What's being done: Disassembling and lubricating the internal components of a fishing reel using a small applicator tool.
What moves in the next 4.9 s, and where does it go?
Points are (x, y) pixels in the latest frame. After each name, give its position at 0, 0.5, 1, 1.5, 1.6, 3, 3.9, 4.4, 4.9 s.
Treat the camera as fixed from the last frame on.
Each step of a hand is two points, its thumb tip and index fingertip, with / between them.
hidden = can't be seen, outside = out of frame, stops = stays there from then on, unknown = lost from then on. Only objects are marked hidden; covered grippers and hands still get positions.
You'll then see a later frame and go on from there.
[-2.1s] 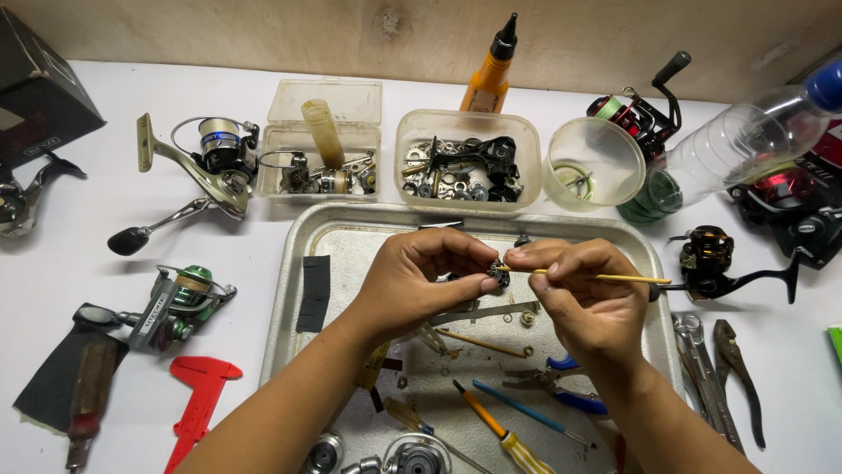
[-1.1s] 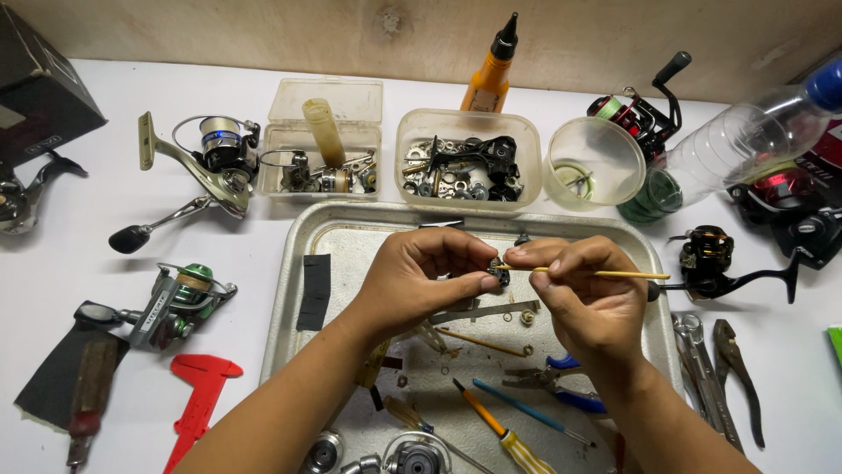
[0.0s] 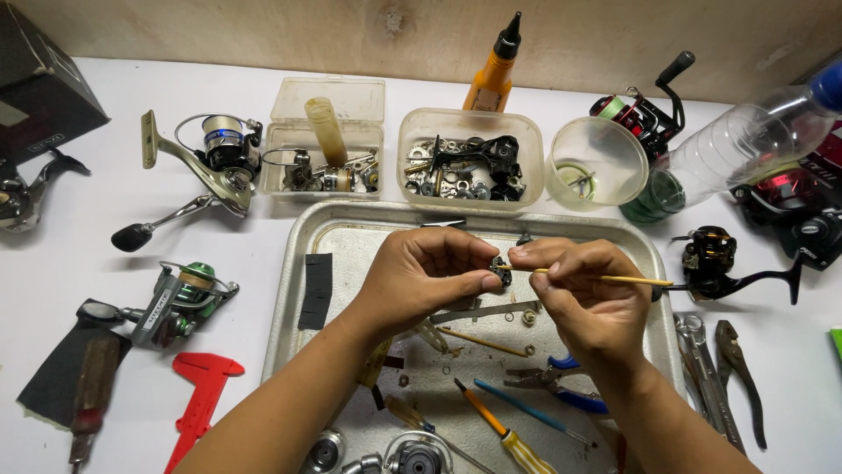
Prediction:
right hand: (531, 279)/(556, 279) (530, 280)/(551, 275) (530, 275)/(550, 272) (528, 280)/(550, 279) (528, 280)/(548, 280) (526, 288)/(548, 289) (523, 268)/(541, 276) stops

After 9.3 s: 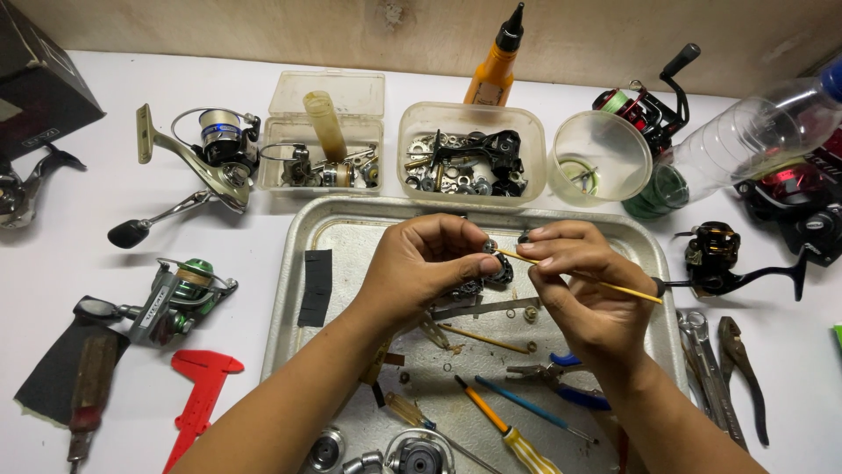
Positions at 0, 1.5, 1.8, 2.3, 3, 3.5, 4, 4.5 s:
thin wooden applicator stick: (579, 275) (551, 267) (550, 281) (566, 274) (547, 283) (592, 259) (581, 251) (572, 255)
small round metal gear: (489, 246) (493, 254) (508, 268) (517, 267) (509, 271) (491, 255) stops
left hand: (499, 270)/(488, 242) (502, 274)/(494, 249) (512, 285)/(507, 261) (507, 280)/(508, 254) (504, 281)/(503, 265) (491, 260)/(485, 248) (486, 255)/(473, 244) (485, 259)/(470, 250)
right hand: (525, 270)/(540, 271) (501, 274)/(519, 251) (493, 276)/(515, 267) (509, 279)/(534, 265) (500, 278)/(514, 274) (557, 248)/(555, 229) (541, 247)/(547, 236) (534, 252)/(540, 240)

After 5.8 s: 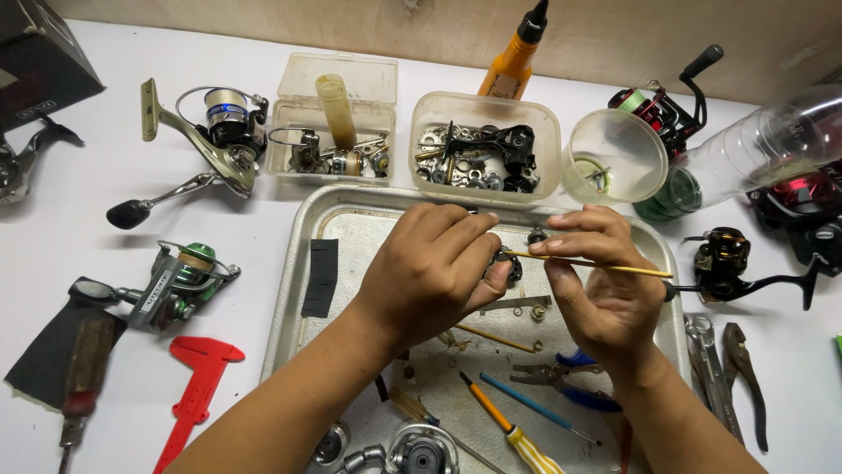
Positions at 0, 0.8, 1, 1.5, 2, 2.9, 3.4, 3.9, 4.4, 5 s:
thin wooden applicator stick: (588, 263) (574, 274) (581, 271) (601, 264) (598, 273) (597, 273) (571, 271) (620, 282) (606, 286) (603, 287)
left hand: (504, 258)/(491, 243) (504, 253)/(489, 242) (504, 254)/(490, 240) (506, 255)/(495, 241) (509, 255)/(502, 241) (508, 251)/(504, 244) (513, 242)/(521, 251) (491, 251)/(511, 248) stops
right hand: (545, 258)/(550, 254) (527, 262)/(528, 267) (537, 261)/(536, 263) (556, 256)/(558, 252) (553, 268)/(561, 260) (559, 258)/(555, 248) (519, 268)/(539, 247) (583, 275)/(577, 251) (569, 279)/(569, 263) (566, 276)/(566, 263)

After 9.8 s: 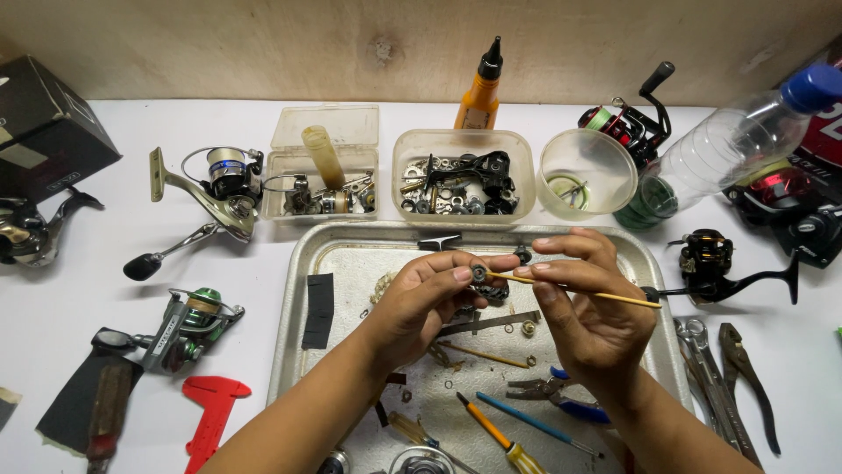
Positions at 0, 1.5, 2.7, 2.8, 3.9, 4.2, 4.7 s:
thin wooden applicator stick: (574, 290) (562, 302) (558, 306) (562, 301) (563, 295) (561, 302) (568, 303)
left hand: (472, 273)/(501, 272) (471, 267)/(501, 262) (473, 274)/(489, 265) (475, 276)/(487, 269) (475, 281)/(487, 273) (477, 283)/(487, 271) (463, 268)/(474, 261)
right hand: (539, 281)/(537, 275) (527, 287)/(526, 286) (522, 292)/(522, 289) (525, 290)/(526, 284) (529, 284)/(528, 279) (526, 291)/(524, 285) (532, 291)/(532, 283)

